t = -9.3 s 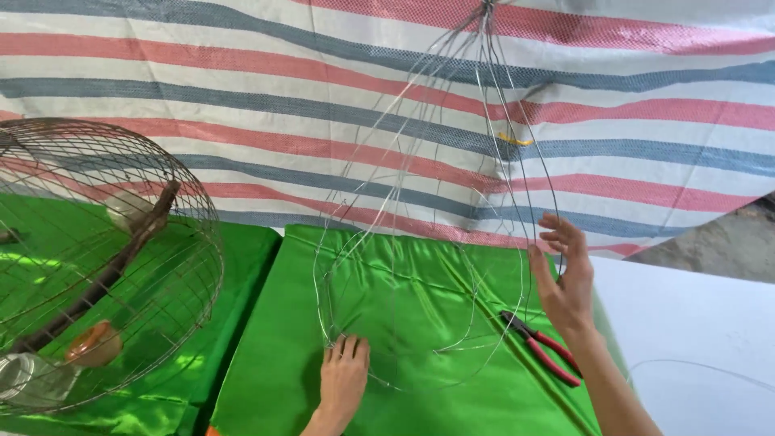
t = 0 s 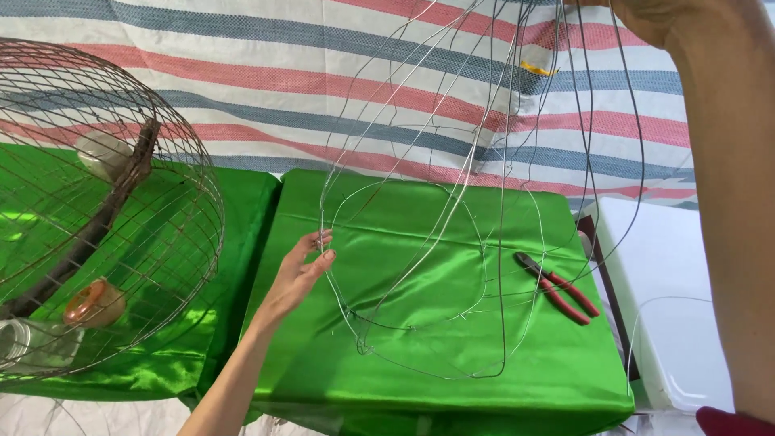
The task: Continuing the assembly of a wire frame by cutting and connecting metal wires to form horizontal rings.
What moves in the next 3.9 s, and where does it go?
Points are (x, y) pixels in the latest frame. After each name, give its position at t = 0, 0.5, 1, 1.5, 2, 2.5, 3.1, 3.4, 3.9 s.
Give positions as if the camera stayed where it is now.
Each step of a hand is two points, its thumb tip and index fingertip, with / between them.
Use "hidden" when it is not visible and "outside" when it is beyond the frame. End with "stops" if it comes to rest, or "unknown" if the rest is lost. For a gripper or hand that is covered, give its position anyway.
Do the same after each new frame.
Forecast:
unfinished wire cage frame: (466, 170) (467, 170) (458, 169) (456, 178) (457, 183) (466, 186) (464, 184) (461, 183) (477, 175)
left hand: (332, 251)/(328, 230) (328, 252)/(329, 234) (332, 241)/(326, 238) (328, 239)/(320, 231) (325, 242)/(321, 238) (323, 245)/(323, 237) (317, 253)/(324, 243) (315, 253)/(322, 242) (325, 252)/(329, 242)

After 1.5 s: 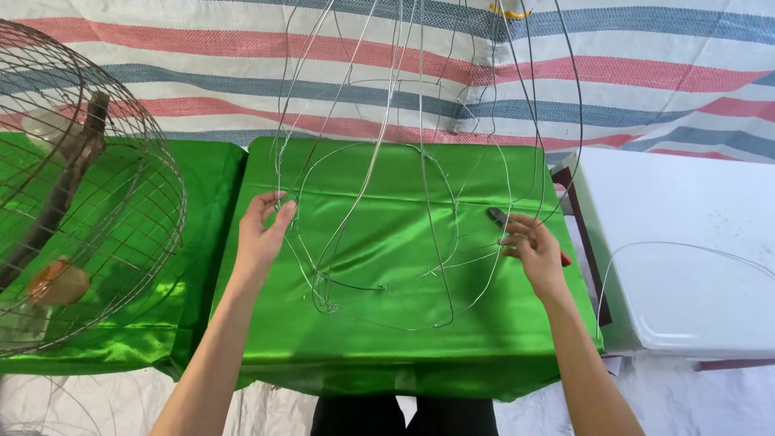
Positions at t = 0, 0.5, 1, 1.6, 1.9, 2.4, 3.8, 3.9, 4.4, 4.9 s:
unfinished wire cage frame: (418, 133) (420, 139) (429, 141) (428, 140) (424, 139) (436, 128) (429, 124) (432, 122) (438, 120) (442, 118)
left hand: (289, 204)/(283, 197) (285, 207)/(284, 204) (286, 211)/(287, 204) (282, 220)/(289, 209) (278, 219)/(285, 208) (283, 216)/(288, 206) (323, 238)/(326, 250) (326, 235)/(327, 250) (304, 226)/(328, 235) (321, 248)/(327, 240)
right hand: (519, 243)/(514, 218) (470, 265)/(474, 250) (464, 263)/(464, 248) (464, 262)/(465, 241) (464, 255)/(459, 243) (484, 223)/(472, 216) (375, 358)/(363, 332) (345, 330)/(336, 300) (336, 281)/(340, 263) (339, 273)/(340, 272)

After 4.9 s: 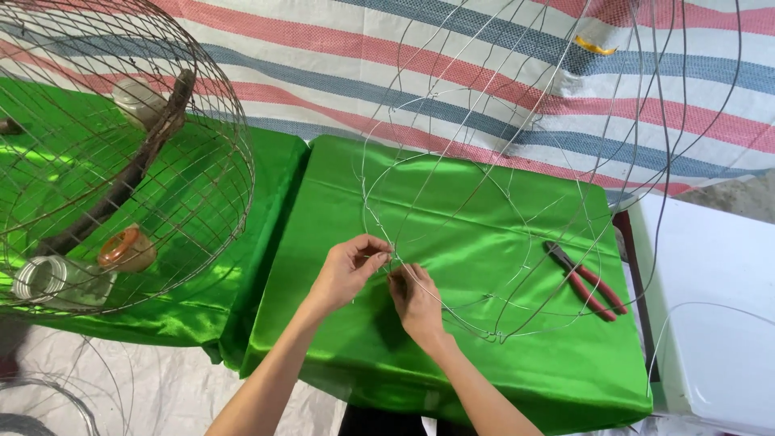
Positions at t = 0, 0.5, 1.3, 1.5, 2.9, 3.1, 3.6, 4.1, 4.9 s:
unfinished wire cage frame: (530, 145) (529, 140) (530, 136) (530, 136) (529, 138) (528, 137) (538, 135) (577, 125) (561, 146)
left hand: (386, 257)/(393, 250) (375, 245)/(376, 215) (400, 222)/(416, 221) (401, 222)/(416, 228) (394, 198)/(395, 201) (391, 196)/(395, 199) (402, 202)/(387, 197) (418, 220)/(419, 210) (430, 273)/(427, 263)
right hand: (391, 282)/(392, 281) (392, 284)/(394, 282) (394, 281)/(395, 284) (396, 281)/(396, 284) (402, 288)/(397, 286) (403, 286)/(396, 286) (406, 288)/(395, 284) (448, 292)/(433, 285) (446, 308)/(437, 302)

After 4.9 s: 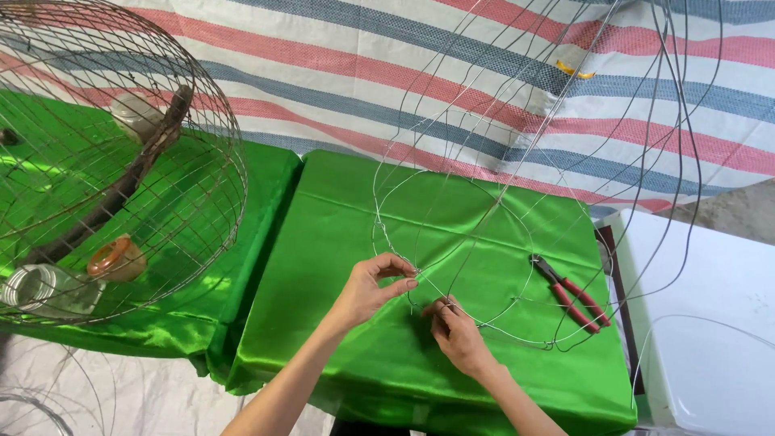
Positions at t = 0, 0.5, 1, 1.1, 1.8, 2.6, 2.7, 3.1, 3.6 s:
right hand: (433, 321)/(423, 315) (435, 317)/(424, 316) (434, 319)/(423, 315) (435, 319)/(424, 316) (429, 318)/(429, 307) (444, 317)/(436, 307) (447, 319)/(440, 309) (415, 315)/(428, 281) (416, 300)/(418, 296)

